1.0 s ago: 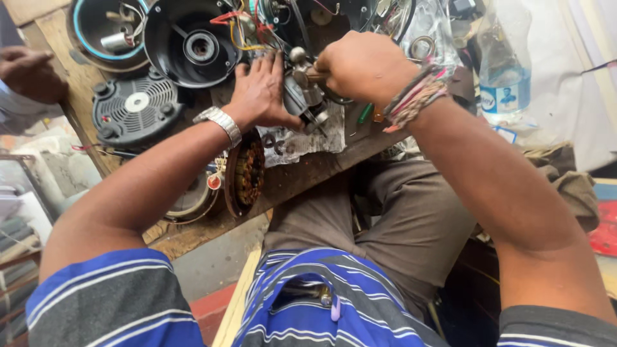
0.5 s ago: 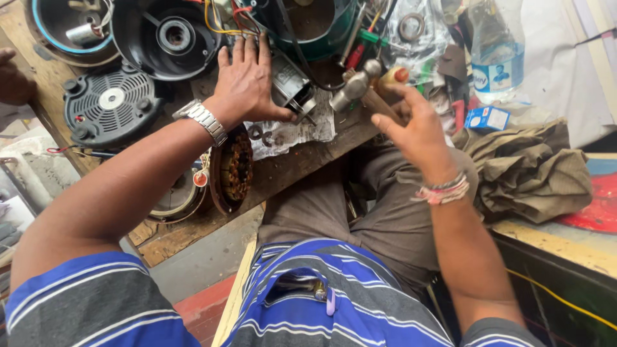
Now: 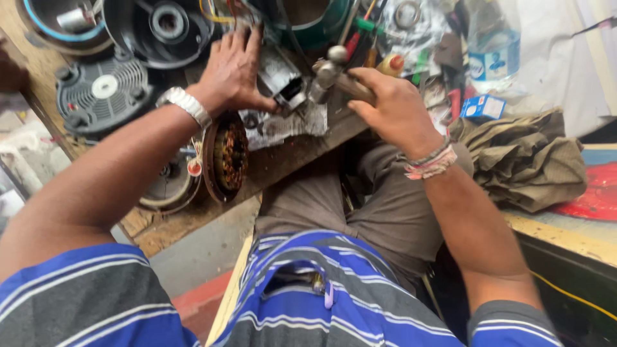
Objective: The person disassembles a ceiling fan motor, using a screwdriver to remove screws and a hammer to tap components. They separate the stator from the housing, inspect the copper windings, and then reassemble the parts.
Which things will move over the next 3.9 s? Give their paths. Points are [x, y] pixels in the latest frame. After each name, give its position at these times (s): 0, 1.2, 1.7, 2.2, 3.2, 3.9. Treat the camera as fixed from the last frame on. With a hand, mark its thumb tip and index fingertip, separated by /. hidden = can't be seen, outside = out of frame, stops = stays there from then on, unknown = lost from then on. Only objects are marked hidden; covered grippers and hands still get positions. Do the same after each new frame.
ball-peen hammer with wooden handle: [343, 84] [291, 27] [294, 54] [316, 73] [353, 105] [343, 102]
left hand: [273, 111]/[250, 22] [273, 114]/[257, 25] [270, 112]/[259, 23] [268, 112]/[264, 25] [273, 114]/[247, 28] [195, 107]/[170, 83]
right hand: [353, 102]/[357, 71] [334, 42]/[322, 27] [325, 55]/[313, 36] [327, 68]/[303, 40] [357, 123]/[362, 99] [352, 118]/[351, 102]

